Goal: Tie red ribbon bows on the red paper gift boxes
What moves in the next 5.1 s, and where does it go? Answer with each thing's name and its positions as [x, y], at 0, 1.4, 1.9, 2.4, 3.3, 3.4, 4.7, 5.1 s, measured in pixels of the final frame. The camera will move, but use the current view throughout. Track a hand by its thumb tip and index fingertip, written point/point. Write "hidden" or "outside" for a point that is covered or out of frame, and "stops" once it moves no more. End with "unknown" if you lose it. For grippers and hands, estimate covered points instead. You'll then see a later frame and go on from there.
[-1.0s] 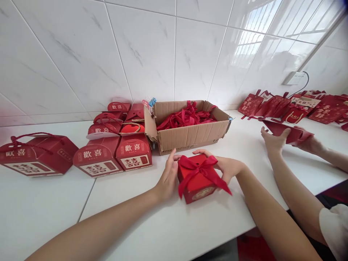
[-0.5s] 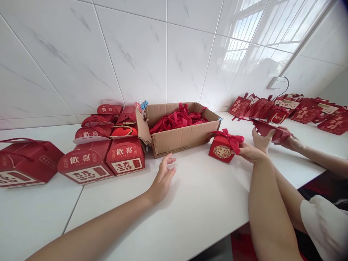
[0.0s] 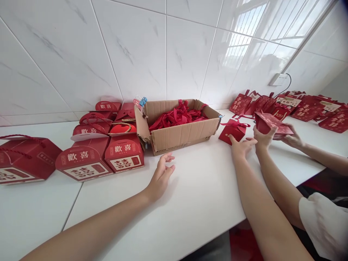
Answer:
red gift box with ribbon bow: [233, 132] [231, 106] stops
red gift box with rope handles: [26, 161] [26, 161] [79, 184] [131, 207] [167, 185] [167, 185] [163, 179] [164, 181]
right hand: [255, 123]/[256, 122] [216, 140]/[219, 138] [216, 140]/[219, 138] [216, 141]/[220, 138] [216, 141]/[218, 138] [218, 140]/[221, 136] unknown

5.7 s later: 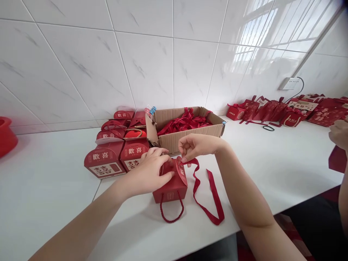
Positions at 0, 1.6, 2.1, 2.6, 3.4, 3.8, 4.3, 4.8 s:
red gift box with rope handles: [171, 182] [170, 183] [172, 181] [175, 176] [174, 178] [174, 179] [174, 180] [175, 177]
red satin ribbon: [209, 196] [189, 183] [196, 189] [195, 186] [194, 190] [194, 191] [193, 190] [194, 186]
left hand: [173, 173]/[173, 167] [145, 147]/[145, 153] [162, 164]/[154, 168] [164, 163]/[160, 149] [165, 164]/[162, 158] [165, 164]/[163, 156] [163, 165]/[152, 172] [152, 156]/[149, 167]
right hand: [183, 164]/[185, 156] [173, 174]/[160, 157] [173, 156]/[175, 159] [170, 154]/[175, 159] [165, 160]/[171, 167] [165, 161]/[174, 166] [158, 162]/[172, 162] [157, 155]/[167, 154]

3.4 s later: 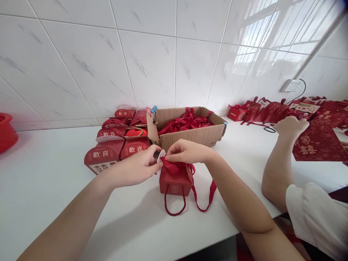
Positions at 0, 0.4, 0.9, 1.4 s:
left hand: [166, 163]/[163, 157] [166, 163]/[164, 155] [164, 163]/[153, 171] [153, 155]/[150, 166]
right hand: [167, 159]/[172, 167] [166, 160]/[175, 165] [159, 160]/[173, 162] [158, 154]/[168, 153]

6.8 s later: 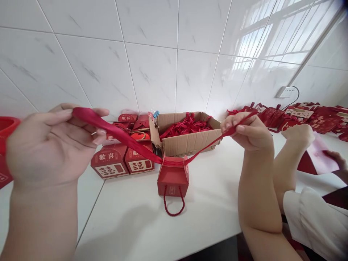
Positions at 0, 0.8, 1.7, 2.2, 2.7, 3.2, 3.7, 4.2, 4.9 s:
red satin ribbon: [160, 159] [166, 160] [168, 164] [167, 165] [169, 166] [183, 144] [179, 134] [176, 144] [179, 147]
right hand: [236, 128]/[237, 125] [202, 103]/[204, 105] [199, 99]/[200, 103] [199, 95]/[203, 99] [192, 87]/[197, 96] [186, 90]/[179, 109] [193, 108]/[188, 117] [194, 117]/[187, 125] [192, 119]/[185, 128]

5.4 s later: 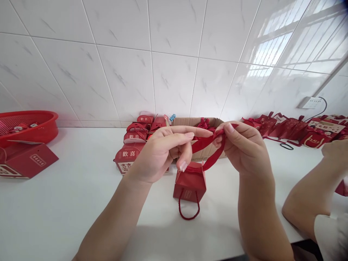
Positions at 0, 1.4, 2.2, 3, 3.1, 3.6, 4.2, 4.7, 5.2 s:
red satin ribbon: [209, 147] [198, 167] [202, 159] [209, 153] [209, 155] [201, 163] [207, 152] [200, 141] [201, 146]
left hand: [195, 135]/[213, 138] [194, 146]/[197, 154] [203, 146]/[207, 144] [197, 143]/[200, 134] [199, 143]/[202, 135] [207, 145]/[206, 151] [198, 140]/[207, 135] [201, 131]/[195, 149] [194, 122]/[208, 145]
right hand: [226, 125]/[217, 131] [201, 148]/[202, 158] [206, 142]/[210, 154] [219, 138]/[206, 144] [215, 140]/[204, 147] [202, 153]/[200, 164] [217, 135]/[200, 130] [214, 128]/[202, 127] [214, 130]/[201, 128]

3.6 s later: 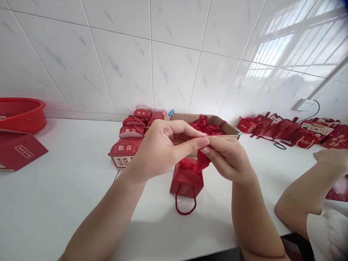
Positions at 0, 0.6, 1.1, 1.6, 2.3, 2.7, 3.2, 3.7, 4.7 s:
red satin ribbon: [202, 159] [209, 148] [201, 136] [202, 141] [197, 144] [202, 148] [200, 140] [209, 145] [196, 140]
left hand: [210, 140]/[208, 146] [200, 134]/[209, 130] [203, 125]/[196, 144] [197, 115]/[210, 141] [203, 133]/[200, 144] [206, 132]/[206, 141] [204, 131]/[194, 121] [203, 133]/[198, 119] [194, 136]/[197, 134]
right hand: [203, 148]/[201, 159] [220, 130]/[203, 124] [217, 123]/[203, 122] [216, 125]/[203, 123] [211, 133]/[198, 126] [209, 132]/[197, 125] [206, 131]/[197, 123] [211, 125]/[202, 127] [205, 136]/[197, 136]

